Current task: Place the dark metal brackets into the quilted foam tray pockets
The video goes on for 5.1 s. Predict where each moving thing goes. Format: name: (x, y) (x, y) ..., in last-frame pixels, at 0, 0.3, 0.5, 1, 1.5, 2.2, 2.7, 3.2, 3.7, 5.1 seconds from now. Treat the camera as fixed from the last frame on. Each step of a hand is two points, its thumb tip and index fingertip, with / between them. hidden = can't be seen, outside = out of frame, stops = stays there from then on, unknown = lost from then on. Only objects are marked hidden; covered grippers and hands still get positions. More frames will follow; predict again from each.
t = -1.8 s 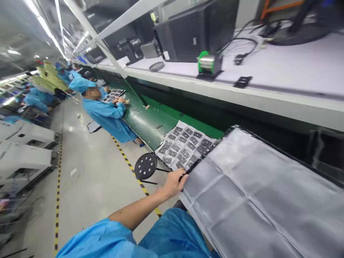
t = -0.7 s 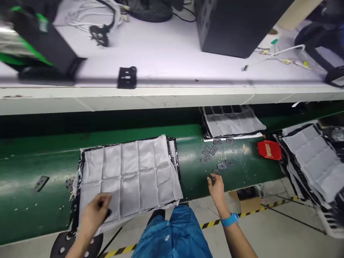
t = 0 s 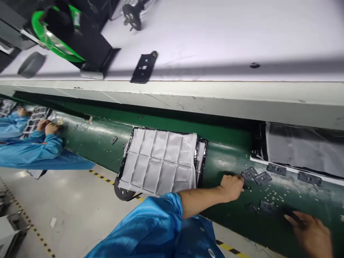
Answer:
dark metal bracket: (241, 182) (196, 158) (191, 140) (192, 137) (189, 138) stops
dark metal bracket: hidden hidden hidden hidden (175, 151) (188, 151) stops
dark metal bracket: (293, 217) (271, 207) (210, 179) (184, 154) (185, 151) (187, 159) stops
dark metal bracket: hidden hidden hidden hidden hidden hidden (253, 174) (249, 170) (175, 145) (176, 142)
dark metal bracket: hidden hidden hidden (250, 208) (250, 208) (250, 208) (258, 217) (247, 221) (179, 178) (182, 176)
dark metal bracket: (262, 178) (262, 178) (262, 178) (262, 178) (262, 178) (262, 178) (262, 178) (262, 178) (262, 178) (273, 183)
dark metal bracket: (268, 207) (268, 207) (268, 207) (268, 207) (268, 207) (268, 207) (268, 207) (268, 207) (268, 207) (277, 216)
left hand: (246, 192)/(242, 185) (197, 163)/(193, 160) (188, 144)/(187, 141) (188, 140)/(191, 141) (173, 146)/(176, 146) (182, 163)/(184, 165) (247, 179)/(244, 172) (244, 174)/(245, 171) (171, 145)/(175, 144) (268, 189)/(271, 188)
right hand: (292, 212)/(297, 217) (269, 208)/(275, 214) (209, 179)/(208, 175) (182, 156)/(181, 152) (184, 154)/(183, 149) (228, 180)/(228, 174) (254, 212)/(260, 215) (244, 218)/(242, 216) (185, 181)/(179, 175) (274, 219)/(274, 219)

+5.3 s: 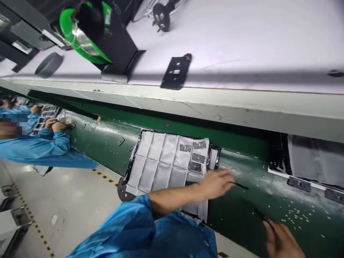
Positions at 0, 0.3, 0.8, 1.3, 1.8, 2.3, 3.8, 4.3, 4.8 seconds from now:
dark metal bracket: (240, 186) (184, 154) stops
dark metal bracket: (263, 217) (184, 172) (178, 165) (178, 165) stops
dark metal bracket: (168, 124) (168, 124) (168, 124) (173, 122) (177, 123) (187, 141) stops
dark metal bracket: (121, 141) (121, 141) (121, 141) (121, 141) (121, 141) (121, 141) (123, 141) (127, 143) (133, 149)
dark metal bracket: (131, 149) (131, 149) (131, 149) (131, 149) (131, 149) (131, 149) (131, 149) (131, 149) (145, 162)
left hand: (232, 183)/(231, 183) (178, 158)/(180, 160) (175, 155)/(179, 157) (176, 131)/(177, 129) (176, 126)/(175, 122) (182, 141)/(185, 140) (124, 141)/(123, 139) (126, 144)/(126, 142) (131, 153)/(130, 149)
right hand: (255, 222)/(253, 213) (190, 177)/(182, 170) (179, 169)/(178, 164) (185, 172)/(178, 162) (194, 185)/(191, 175) (196, 190)/(193, 180) unknown

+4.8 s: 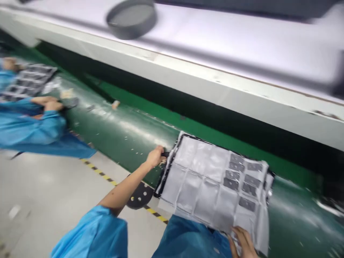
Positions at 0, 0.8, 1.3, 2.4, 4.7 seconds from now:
dark metal bracket: (165, 153) (252, 231) (236, 202) (226, 194) (226, 194)
dark metal bracket: (189, 175) (261, 237) (251, 226) (246, 212) (245, 212)
dark metal bracket: hidden hidden hidden (249, 232) (244, 218)
left hand: (163, 158)/(162, 154) (251, 232)/(251, 233) (230, 200)/(231, 202) (244, 235)/(252, 230) unknown
right hand: (228, 234)/(227, 228) (266, 241)/(256, 238) (257, 226)/(250, 220) (257, 222)/(254, 214) (239, 220)/(233, 213)

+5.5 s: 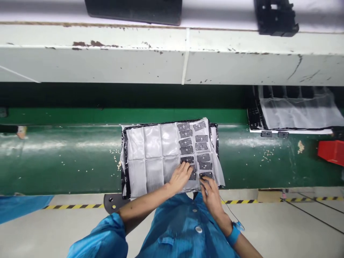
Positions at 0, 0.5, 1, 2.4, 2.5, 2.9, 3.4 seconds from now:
black tray with quilted white foam liner: (169, 158) (169, 158) (169, 158) (163, 161) (163, 161) (163, 162) (173, 166)
dark metal bracket: hidden (114, 104) (101, 104) (184, 175) stops
left hand: (189, 173)/(192, 170) (124, 111)/(127, 106) (112, 106)/(112, 105) unknown

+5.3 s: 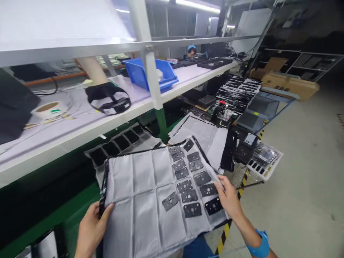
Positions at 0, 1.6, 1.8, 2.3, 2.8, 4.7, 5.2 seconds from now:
black tray with quilted white foam liner: (159, 192) (198, 143) stops
small red plastic bin: hidden (157, 175) (147, 235) outside (144, 244) outside (139, 249)
dark metal bracket: (124, 182) (124, 182) (124, 182) (124, 182) (124, 182) (124, 219) (121, 212)
left hand: (113, 202)/(107, 204) (158, 181)/(155, 175) (151, 252)/(144, 246) outside (155, 243)/(147, 243) (145, 256)/(138, 257) unknown
right hand: (216, 183)/(215, 179) (181, 172)/(182, 165) (160, 163)/(160, 159) (149, 176)/(147, 167) (142, 221)/(132, 212) (120, 218)/(120, 216) (121, 212)/(123, 208)

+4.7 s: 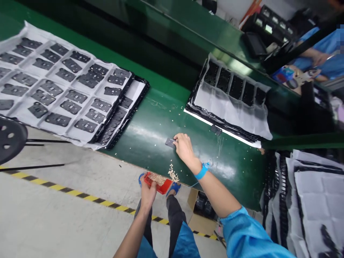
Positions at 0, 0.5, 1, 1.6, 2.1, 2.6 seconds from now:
small red plastic bin: (157, 183) (161, 185) (164, 187) (168, 186) (156, 182) (159, 184)
dark metal bracket: (170, 143) (175, 137) (194, 137) stops
pile of beige scraps: (173, 173) (173, 173) (173, 173) (173, 173) (160, 180) (160, 181)
right hand: (173, 141)/(174, 140) (178, 139)/(181, 138) (208, 143)/(210, 138) (237, 158)/(245, 150) (163, 174)/(170, 156) (159, 175)/(160, 157)

